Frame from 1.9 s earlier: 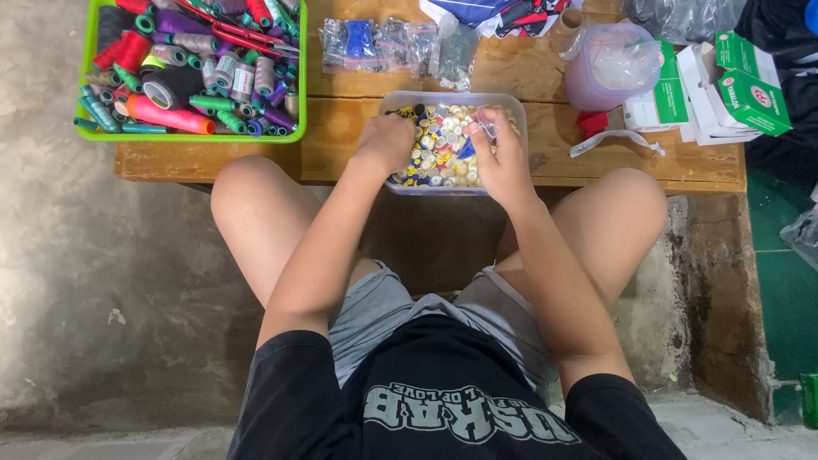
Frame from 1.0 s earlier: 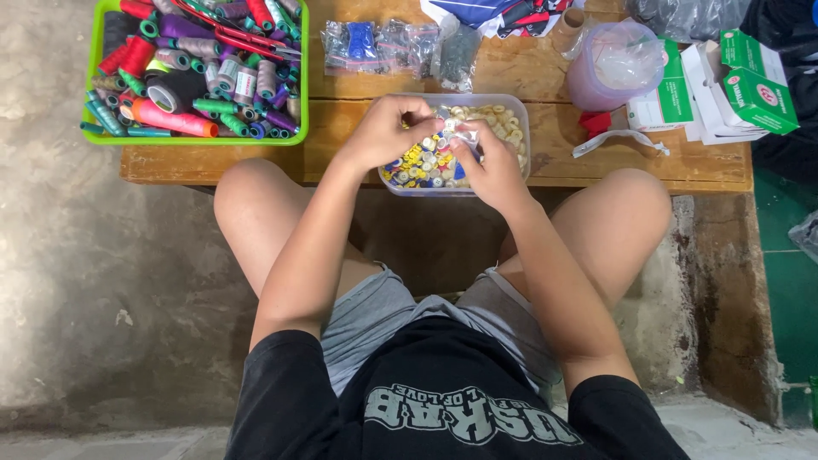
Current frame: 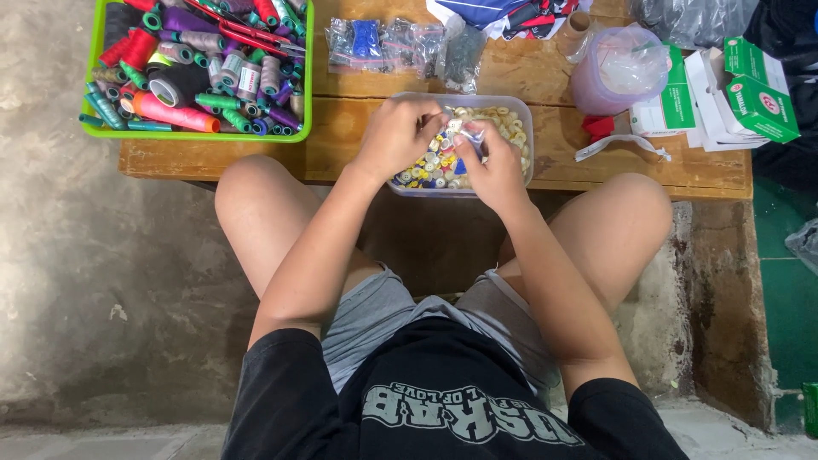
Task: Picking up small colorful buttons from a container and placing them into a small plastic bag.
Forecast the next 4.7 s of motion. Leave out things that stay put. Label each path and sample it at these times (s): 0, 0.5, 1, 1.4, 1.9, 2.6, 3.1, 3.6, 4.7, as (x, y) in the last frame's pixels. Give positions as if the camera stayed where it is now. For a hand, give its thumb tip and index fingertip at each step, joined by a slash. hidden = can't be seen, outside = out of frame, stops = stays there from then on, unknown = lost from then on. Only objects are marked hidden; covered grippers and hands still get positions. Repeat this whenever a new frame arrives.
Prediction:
small clear plastic bag with blue buttons: (468, 143) (468, 143) (465, 146) (456, 146) (481, 131) (473, 138) (458, 143) (461, 139) (481, 132)
left hand: (438, 122)/(439, 131) (396, 152)/(394, 144) (418, 138)/(419, 138) (447, 139)/(456, 137) (395, 159)/(396, 155) (397, 159)/(396, 149) (446, 135)/(455, 139) (453, 126)/(464, 127) (409, 161)/(414, 152)
right hand: (460, 137)/(466, 129) (462, 137)/(469, 131) (451, 146)/(460, 138) (442, 156)/(458, 152) (474, 120)/(483, 114) (466, 130)/(473, 123) (440, 148)/(451, 140) (436, 150)/(453, 143) (461, 129)/(477, 128)

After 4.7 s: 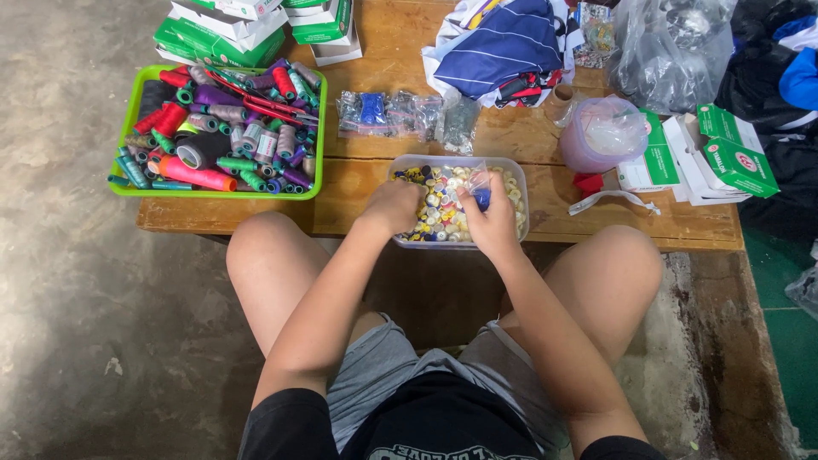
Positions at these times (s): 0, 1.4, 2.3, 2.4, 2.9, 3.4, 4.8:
small clear plastic bag with blue buttons: (479, 192) (489, 196) (484, 196) (484, 196) (489, 195) (504, 187) (470, 195)
left hand: (412, 217)/(417, 208) (439, 195)/(445, 185) (424, 194)/(434, 195) (428, 208)/(439, 196) (425, 213)/(425, 203) (418, 185)/(422, 181) (449, 177)/(459, 169)
right hand: (460, 190)/(475, 188) (476, 196)/(484, 186) (470, 195)/(476, 187) (470, 195)/(477, 187) (473, 193)/(479, 185) (487, 189)/(493, 179) (453, 195)/(461, 185)

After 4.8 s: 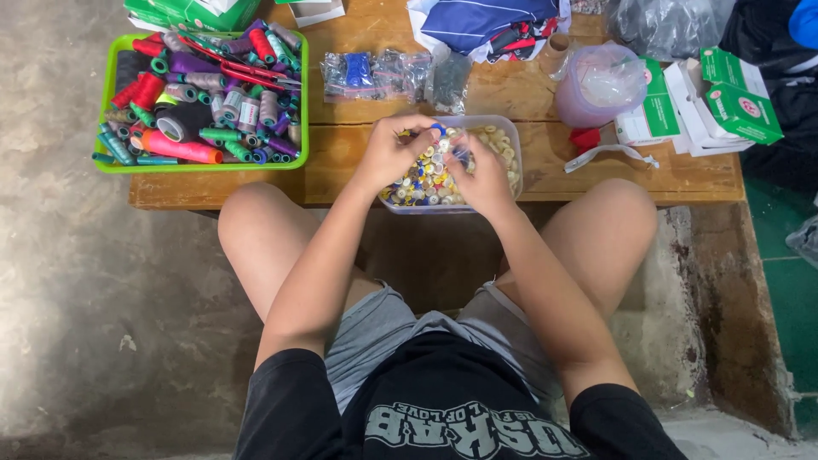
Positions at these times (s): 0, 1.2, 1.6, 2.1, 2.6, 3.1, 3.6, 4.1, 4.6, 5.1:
small clear plastic bag with blue buttons: (460, 153) (462, 171) (458, 173) (457, 167) (467, 166) (463, 175) (449, 156) (475, 152) (482, 153) (484, 146)
left hand: (436, 135)/(445, 125) (454, 164)/(465, 159) (453, 159)/(460, 162) (452, 171)/(462, 158) (457, 155)/(458, 155) (384, 140)/(389, 138) (408, 153)/(402, 156) (413, 155)/(407, 158) (420, 140)/(438, 138) (424, 146)/(433, 142)
right hand: (442, 154)/(451, 144) (448, 174)/(457, 172) (442, 174)/(454, 172) (443, 169)/(450, 165) (452, 170)/(462, 172) (451, 161)/(457, 167) (429, 162)/(435, 153) (464, 143)/(466, 138) stops

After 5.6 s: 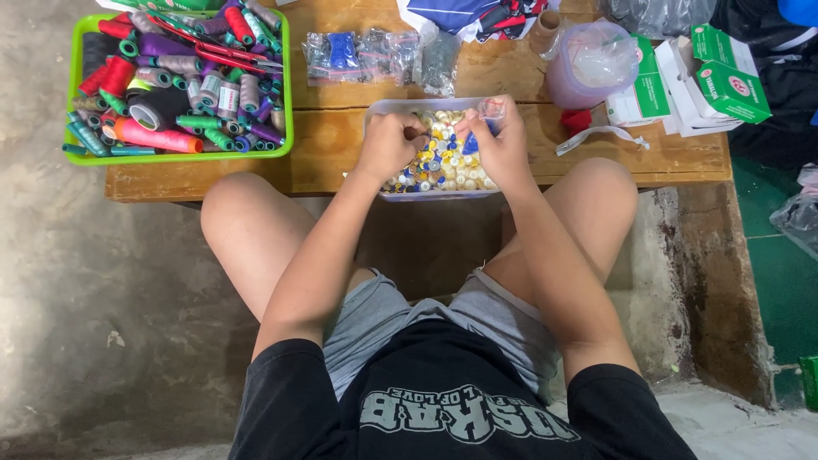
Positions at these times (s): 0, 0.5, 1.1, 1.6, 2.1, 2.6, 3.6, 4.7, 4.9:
small clear plastic bag with blue buttons: (479, 129) (459, 137) (453, 137) (383, 90) (378, 101) (366, 102) (383, 96) (416, 110) (405, 103)
left hand: (424, 139)/(427, 132) (426, 121)/(435, 110) (453, 136)/(451, 130) (382, 76)/(384, 85) (362, 67)/(368, 78) (352, 62)/(355, 80) (397, 104)/(394, 67) (431, 108)/(425, 100) (424, 98)/(422, 96)
right hand: (470, 108)/(478, 116) (447, 148)/(454, 125) (445, 143)/(449, 134) (436, 136)/(429, 132) (431, 133)/(427, 137) (437, 126)/(428, 115) (424, 146)/(432, 144) (439, 103)/(438, 66) (423, 124)/(425, 76)

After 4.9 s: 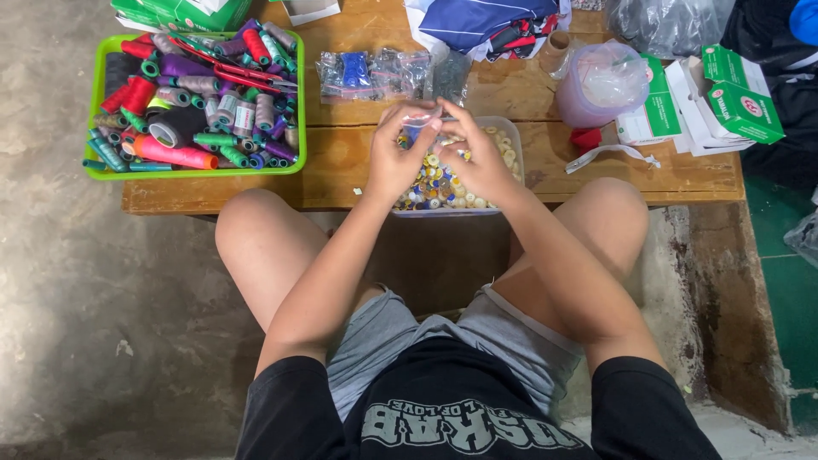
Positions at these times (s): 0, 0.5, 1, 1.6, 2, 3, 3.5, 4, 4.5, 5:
small clear plastic bag with blue buttons: (419, 125) (430, 142) (452, 133) (522, 104) (507, 107) (489, 119) (465, 136) (473, 141) (479, 130) (449, 154)
left hand: (438, 121)/(437, 119) (439, 125)/(431, 124) (429, 115)/(429, 129) (397, 149)/(403, 156) (400, 164)/(410, 163) (432, 153)/(439, 134) (434, 147)/(440, 121) (424, 143)/(441, 123) (434, 157)/(444, 152) (413, 121)/(422, 106)
right hand: (436, 145)/(439, 99) (442, 142)/(435, 124) (430, 139)/(438, 126) (509, 92)/(498, 104) (491, 99)/(486, 115) (461, 118)/(474, 122) (443, 148)/(445, 138) (450, 149)/(453, 146) (461, 132)/(456, 124) (428, 162)/(435, 155)

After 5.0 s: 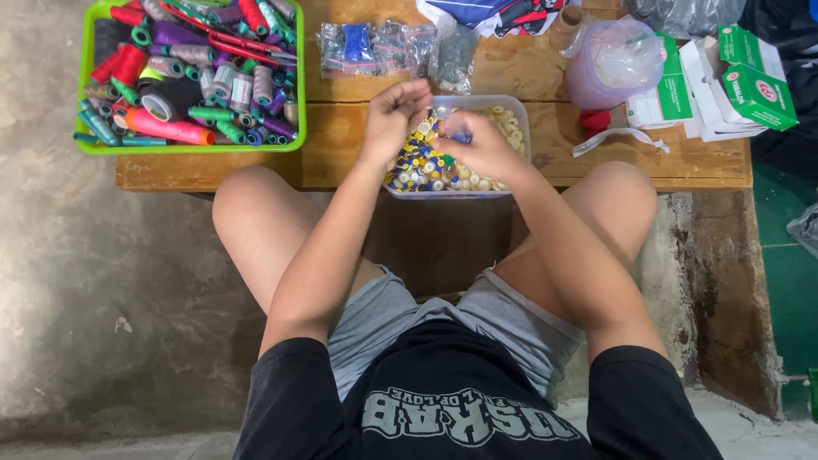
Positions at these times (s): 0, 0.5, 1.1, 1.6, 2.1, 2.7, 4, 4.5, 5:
small clear plastic bag with blue buttons: (454, 134) (435, 139) (434, 139) (438, 142) (455, 129) (452, 128) (442, 128) (442, 129) (470, 109)
left hand: (417, 100)/(426, 83) (432, 106)/(450, 80) (423, 118)/(453, 79) (443, 113)/(463, 80) (456, 121)/(444, 117) (442, 129)/(442, 134) (439, 129)/(446, 121) (437, 127)/(436, 129) (452, 124)/(456, 99)
right hand: (433, 143)/(439, 135) (418, 149)/(434, 136) (415, 145)/(435, 135) (424, 144)/(429, 115) (436, 128)/(443, 117) (434, 150)/(446, 131) (424, 152)/(433, 135) (427, 155)/(433, 128) (448, 118)/(466, 111)

